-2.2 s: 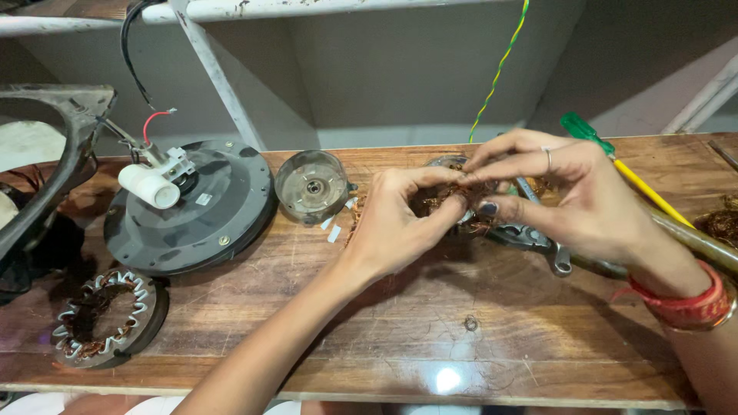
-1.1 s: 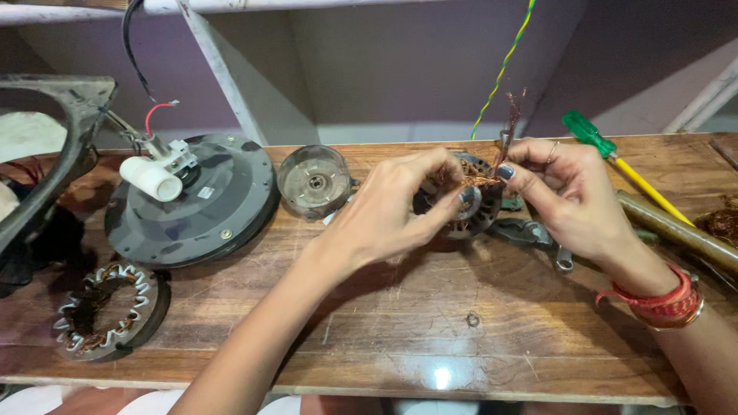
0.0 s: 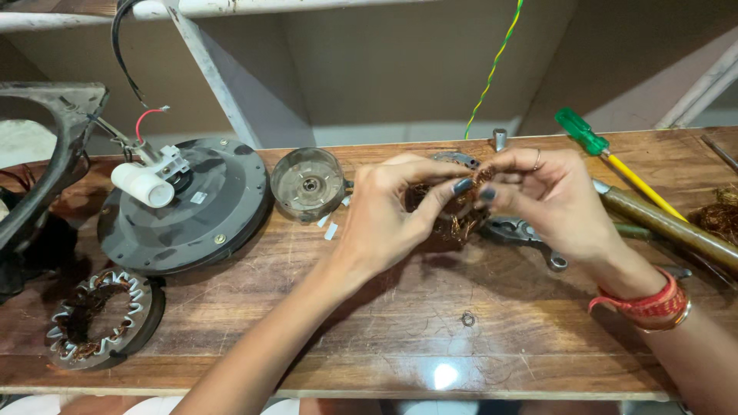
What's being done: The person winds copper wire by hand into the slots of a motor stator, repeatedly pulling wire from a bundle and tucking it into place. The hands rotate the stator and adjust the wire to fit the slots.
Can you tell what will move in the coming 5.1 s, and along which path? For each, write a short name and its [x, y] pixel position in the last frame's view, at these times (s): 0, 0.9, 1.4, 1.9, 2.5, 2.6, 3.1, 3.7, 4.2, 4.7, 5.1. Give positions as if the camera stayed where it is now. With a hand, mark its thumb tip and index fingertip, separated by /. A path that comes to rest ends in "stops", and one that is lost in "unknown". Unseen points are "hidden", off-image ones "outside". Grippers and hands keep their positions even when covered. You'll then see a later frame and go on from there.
twisted copper wire strand: [470, 194] [470, 157] [472, 172] [466, 184] [469, 178] [470, 178] [464, 165] [416, 153] [434, 162] [460, 178] [459, 188]
left hand: [454, 184]/[467, 163] [419, 172]/[422, 160] [458, 191]/[469, 167] [471, 211]/[465, 157] [456, 193]/[462, 168] [456, 189]/[460, 170] [427, 158]/[437, 153] [405, 148]/[411, 139] [427, 175]/[426, 166] [441, 188]/[446, 175] [442, 191]/[447, 178]
right hand: [490, 194]/[477, 178] [511, 162]/[504, 145] [491, 181]/[489, 167] [494, 196]/[480, 183] [483, 190]/[477, 170] [487, 191]/[479, 170] [533, 144]/[521, 137] [633, 98]/[635, 103] [588, 173]/[600, 163] [471, 189]/[463, 207] [472, 204]/[455, 202]

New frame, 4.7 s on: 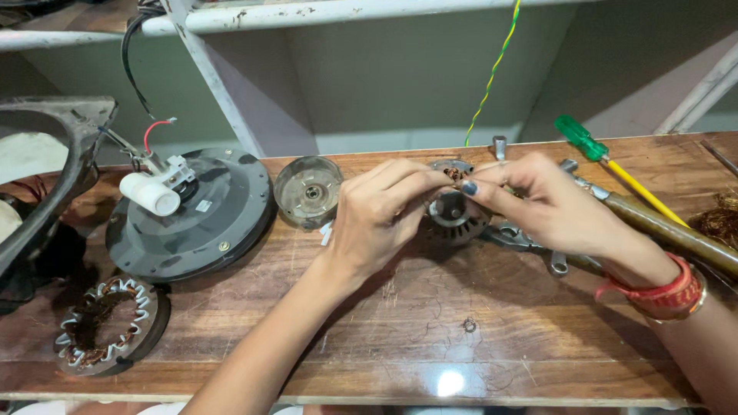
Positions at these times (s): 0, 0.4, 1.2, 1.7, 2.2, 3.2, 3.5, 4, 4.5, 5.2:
twisted copper wire strand: [457, 182] [456, 193] [463, 195] [456, 185] [457, 172] [455, 190] [452, 184] [471, 175] [459, 176] [455, 184]
left hand: [438, 193]/[442, 179] [438, 196]/[443, 183] [432, 201]/[454, 179] [430, 182]/[440, 201] [434, 163]/[470, 161] [421, 196]/[431, 173] [423, 178]/[416, 177] [426, 186]/[434, 160] [418, 183]/[415, 186] [423, 185]/[422, 165]
right hand: [468, 193]/[461, 211] [470, 207]/[454, 206] [481, 207]/[465, 203] [499, 184]/[477, 179] [487, 193]/[482, 179] [490, 215]/[473, 208] [509, 191]/[486, 179] [503, 178]/[498, 172] [496, 174]/[489, 166] [484, 199]/[479, 196]

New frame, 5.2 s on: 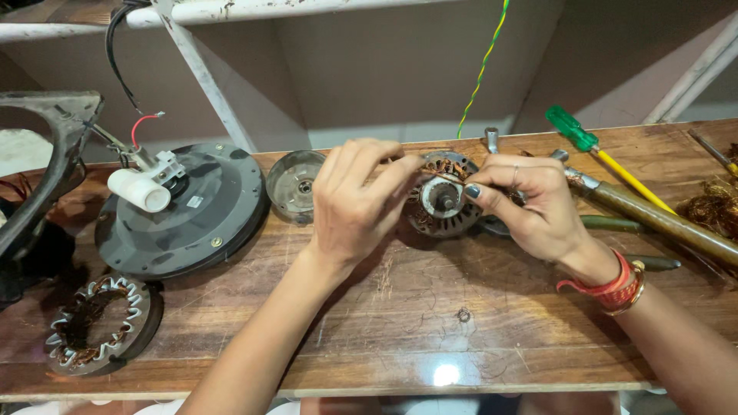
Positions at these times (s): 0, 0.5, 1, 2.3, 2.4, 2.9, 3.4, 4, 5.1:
twisted copper wire strand: [445, 178] [441, 174] [443, 174] [433, 178] [433, 177] [442, 181] [440, 181] [441, 181] [456, 167]
left hand: [413, 179]/[412, 158] [417, 177]/[419, 184] [415, 169]/[422, 189] [405, 163]/[398, 183] [400, 160]/[400, 181] [416, 181]/[420, 163] [410, 181]/[412, 173] [402, 185]/[409, 173] [430, 181]/[425, 143]
right hand: [474, 192]/[469, 190] [480, 181]/[467, 166] [491, 190]/[473, 173] [487, 193]/[466, 179] [481, 189]/[465, 179] [486, 197]/[469, 180] [485, 194]/[472, 177] [487, 196]/[471, 175] [480, 182]/[472, 158]

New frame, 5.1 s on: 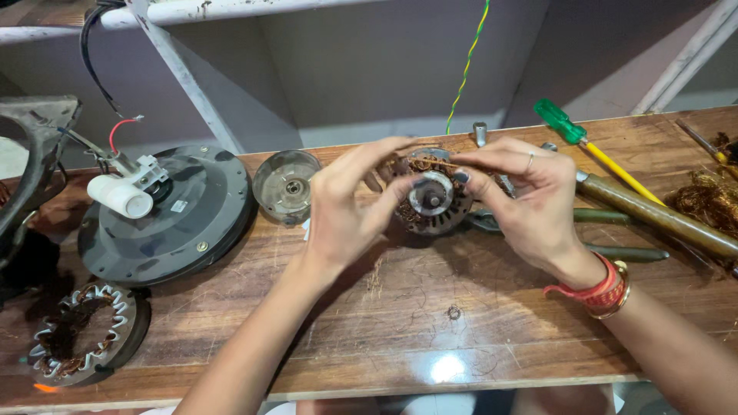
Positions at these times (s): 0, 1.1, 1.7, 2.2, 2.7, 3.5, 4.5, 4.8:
twisted copper wire strand: [441, 164] [466, 162] [474, 168] [472, 163] [459, 162] [454, 180] [449, 176] [448, 183]
left hand: [414, 179]/[409, 140] [430, 197]/[436, 166] [441, 234]/[406, 133] [437, 240]/[416, 140] stops
right hand: [466, 178]/[457, 154] [479, 162]/[465, 155] [494, 150]/[483, 158] [489, 146]/[478, 153] [470, 167]/[460, 152] [478, 173]/[454, 171] [467, 184]/[455, 169] [465, 191]/[458, 180]

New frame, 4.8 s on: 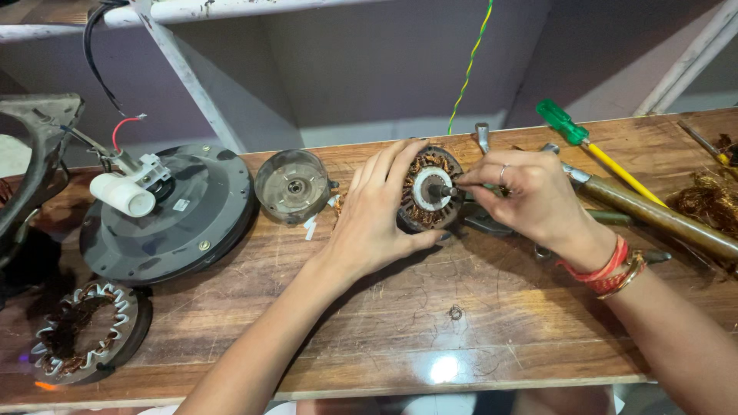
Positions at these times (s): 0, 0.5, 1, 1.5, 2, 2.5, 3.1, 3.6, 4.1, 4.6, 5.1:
loose copper wire bundle: hidden hidden hidden hidden [514, 156] [514, 156] [514, 156] [514, 156] [514, 156] [539, 157] [510, 178]
left hand: [438, 237]/[420, 141] [439, 236]/[422, 140] [437, 239]/[423, 141] [437, 235]/[426, 141] [435, 238]/[427, 141] [437, 235]/[426, 139] [435, 236]/[424, 140] [437, 236]/[427, 140] [448, 242]/[420, 134] [452, 239]/[421, 132] [464, 242]/[447, 149]
right hand: [469, 191]/[463, 180] [471, 188]/[460, 174] [473, 191]/[459, 181] [474, 176]/[455, 165] [467, 186]/[445, 167] [466, 181]/[446, 170] [462, 185]/[444, 168] [465, 183]/[450, 166] [544, 172]/[535, 141] [551, 136]/[546, 128] [473, 193]/[461, 179]

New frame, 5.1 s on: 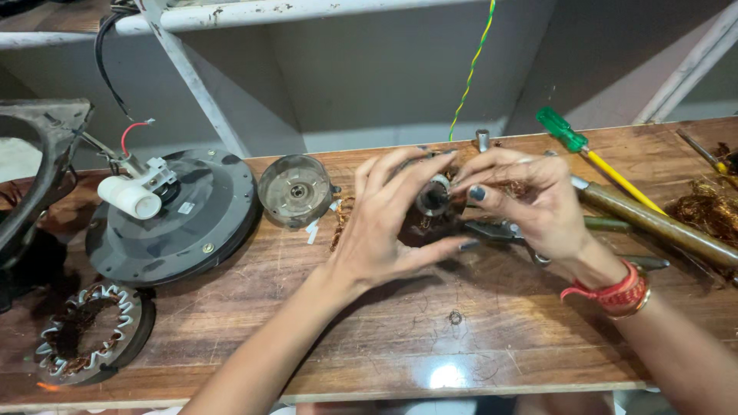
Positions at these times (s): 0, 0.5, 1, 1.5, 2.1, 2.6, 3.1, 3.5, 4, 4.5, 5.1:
loose copper wire bundle: [505, 187] [493, 176] [482, 180] [461, 205] [462, 191] [449, 194] [472, 179] [448, 196] [441, 188] [450, 202] [461, 207]
left hand: [463, 247]/[446, 156] [427, 196]/[432, 177] [458, 255]/[433, 144] [442, 244]/[458, 186] [423, 210]/[443, 173] [419, 198]/[423, 204] [431, 218]/[407, 127] [410, 212]/[429, 181] [410, 193]/[416, 174] [410, 195]/[425, 137] [434, 221]/[469, 175]
right hand: [472, 199]/[460, 186] [471, 183]/[460, 174] [472, 186]/[463, 186] [450, 233]/[452, 226] [487, 210]/[459, 179] [479, 198]/[458, 187] [479, 185]/[471, 170] [471, 199]/[459, 191] [467, 200]/[453, 185] [460, 208]/[449, 195] [462, 209]/[448, 202]

